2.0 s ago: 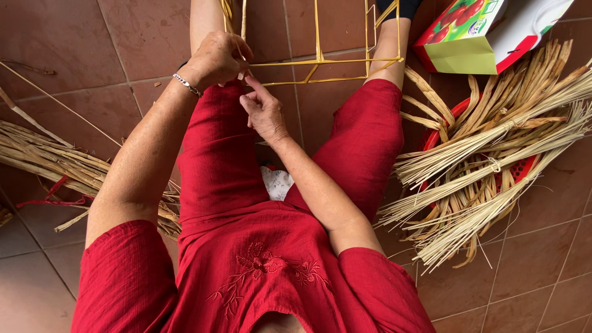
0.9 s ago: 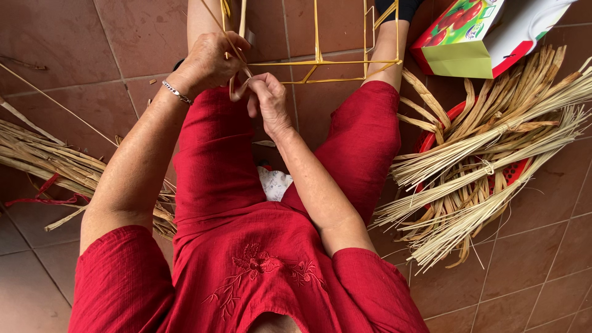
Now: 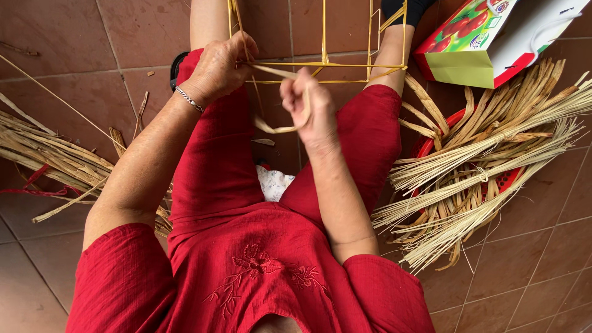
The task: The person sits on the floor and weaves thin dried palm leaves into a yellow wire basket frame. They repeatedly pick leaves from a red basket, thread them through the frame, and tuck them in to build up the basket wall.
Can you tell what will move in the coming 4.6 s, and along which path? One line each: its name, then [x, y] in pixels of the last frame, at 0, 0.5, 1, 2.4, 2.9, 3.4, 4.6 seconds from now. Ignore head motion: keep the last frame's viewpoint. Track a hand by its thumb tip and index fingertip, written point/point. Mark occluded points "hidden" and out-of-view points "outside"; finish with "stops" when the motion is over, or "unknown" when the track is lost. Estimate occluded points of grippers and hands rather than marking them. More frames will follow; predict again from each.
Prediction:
yellow wire basket frame: [322, 41] [322, 41] [330, 37] [337, 36] [338, 42] [344, 44] [338, 41]
wide tan dried leaf strip: [301, 106] [301, 28] [293, 37] [304, 54] [315, 91] [334, 95] [329, 53]
thin pale palm strip: [246, 51] [253, 33] [250, 21] [255, 41] [256, 47] [259, 34] [266, 39]
left hand: [252, 67]/[252, 52] [260, 62]/[261, 60] [256, 70]/[261, 64] [253, 66]/[261, 38] [262, 73]/[271, 64] [286, 74]/[289, 70] [283, 74]/[294, 67]
right hand: [306, 75]/[299, 95] outside [277, 87]/[284, 73] [280, 89]/[281, 96] [288, 105]/[289, 103] [288, 107]/[291, 107] outside

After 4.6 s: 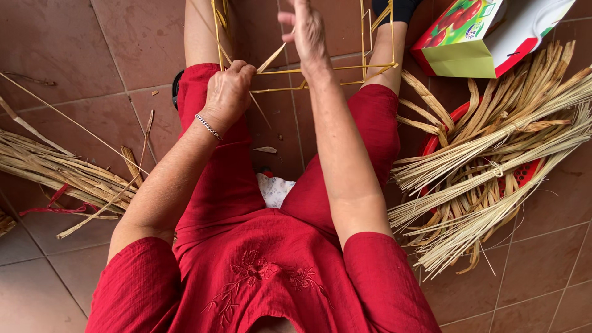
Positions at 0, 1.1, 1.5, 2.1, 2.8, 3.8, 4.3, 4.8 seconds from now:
yellow wire basket frame: [301, 43] [308, 52] [321, 52] [340, 67] [340, 67] [330, 52] [323, 56] [330, 63]
wide tan dried leaf strip: [276, 54] [296, 115] [303, 129] [360, 162] [326, 135] [342, 99] [290, 52] [299, 134]
thin pale palm strip: [220, 48] [265, 117] [270, 125] [265, 100] [265, 100] [265, 55] [264, 64] [269, 73]
thin pale palm strip: hidden hidden [481, 198] [427, 241] [298, 66] [255, 86] [261, 94] [266, 101]
left hand: [244, 80]/[253, 72] [256, 84]/[258, 84] [260, 93]/[261, 93] [390, 207]/[388, 197] [285, 75]/[287, 73] [271, 68]/[267, 64] [272, 71]/[269, 60] [269, 78]/[273, 73]
right hand: outside/[280, 3] [436, 164]/[440, 163] [459, 210]/[466, 207] [391, 261]/[388, 258] [315, 146]/[319, 134] [342, 67]/[317, 67] [323, 10]/[307, 26] [278, 101]/[281, 98]

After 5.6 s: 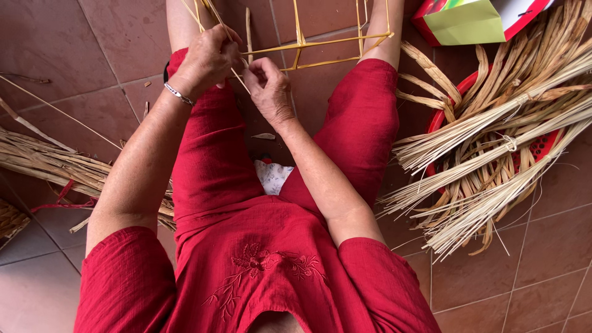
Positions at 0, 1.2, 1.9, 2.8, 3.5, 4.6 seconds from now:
yellow wire basket frame: [298, 26] [303, 21] [295, 20] [294, 13] [298, 35] [293, 30]
wide tan dried leaf strip: [249, 42] [253, 45] [251, 65] [254, 44] [305, 83] [289, 109]
thin pale palm strip: [218, 20] [236, 18] [220, 19] [227, 1] [238, 32] [276, 109]
thin pale palm strip: [227, 63] [208, 34] [212, 36] [198, 25] outside [217, 78]
left hand: [231, 42]/[235, 41] [236, 56]/[243, 50] [243, 60]/[242, 36] [249, 58]/[248, 54] [247, 63]/[259, 59] [237, 75]/[249, 75]
right hand: [246, 70]/[251, 70] [262, 15]/[264, 9] [258, 78]/[266, 88] [256, 63]/[257, 52] [301, 115]/[304, 99] [447, 181]/[446, 182]

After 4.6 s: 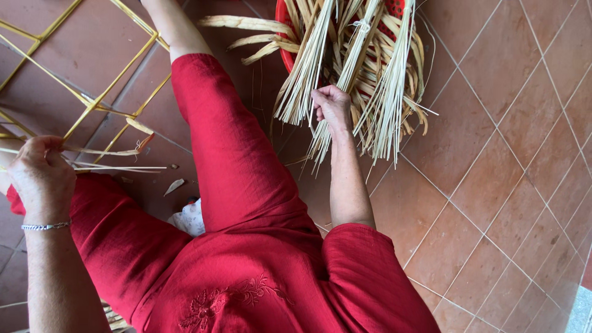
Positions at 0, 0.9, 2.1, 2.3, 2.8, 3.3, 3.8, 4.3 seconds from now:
yellow wire basket frame: [69, 83] [34, 85] stops
thin pale palm strip: [83, 166] outside stops
thin pale palm strip: [79, 169] outside stops
thin pale palm strip: [319, 60] [298, 58] [198, 84] [167, 50] outside outside outside outside
left hand: [46, 163]/[59, 153] [261, 102]/[260, 100] [193, 197]/[197, 189] [196, 214]/[197, 209] [110, 266]/[96, 243] [17, 237]/[12, 239] [12, 227]/[12, 227] outside
right hand: [313, 92]/[315, 94] [297, 64]/[311, 62] [201, 145]/[184, 128] [176, 192]/[163, 179] [138, 264]/[119, 263] outside unknown

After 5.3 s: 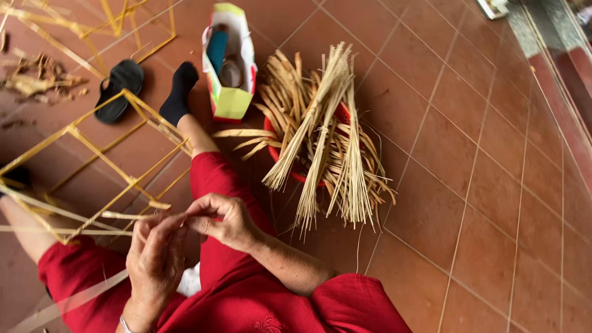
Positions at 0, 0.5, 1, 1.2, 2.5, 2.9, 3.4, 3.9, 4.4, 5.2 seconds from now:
thin pale palm strip: [97, 290] [137, 296] [129, 305] [131, 307] [200, 233] [137, 302] [83, 282] [175, 304] [164, 301] [229, 253]
fine pale palm sliver: hidden hidden hidden hidden hidden hidden hidden hidden [358, 291] [269, 122]
left hand: [181, 231]/[178, 217] [199, 234]/[194, 223] [196, 245]/[190, 233] [198, 247]/[191, 236] [205, 238]/[203, 233] [188, 240]/[175, 228] [263, 316]/[252, 309] outside outside [188, 204]/[180, 200]
right hand: [193, 220]/[190, 216] [205, 227]/[198, 225] [203, 235]/[200, 235] [208, 236]/[203, 237] [213, 230]/[208, 234] [221, 204]/[218, 209] [322, 264]/[309, 274] outside [374, 242]/[363, 259] [297, 109]/[284, 107]

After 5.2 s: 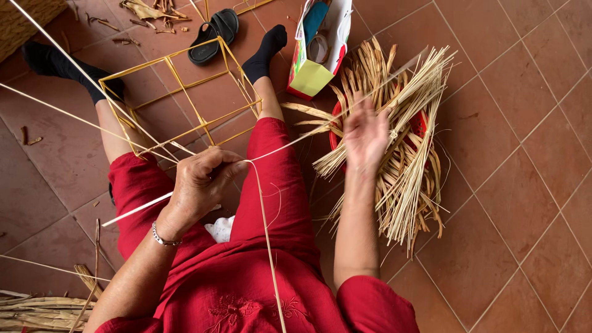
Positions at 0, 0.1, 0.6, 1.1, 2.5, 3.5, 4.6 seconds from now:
thin pale palm strip: [265, 227] [267, 221] [269, 207] [255, 187] [259, 202] [173, 189] [33, 144]
fine pale palm sliver: [342, 113] [331, 103] [303, 107] [283, 105] [283, 94] [269, 123] hidden
left hand: [244, 168]/[239, 162] [247, 163]/[242, 158] [239, 160]/[240, 154] [227, 151]/[226, 147] [246, 157]/[245, 153] [118, 146]/[117, 141] [85, 169]/[80, 161]
right hand: [376, 109]/[364, 102] [339, 132]/[318, 125] [272, 125]/[266, 128] [268, 111]/[264, 115] [260, 127]/[264, 133] [282, 106]/[283, 112] [110, 179]/[109, 172]

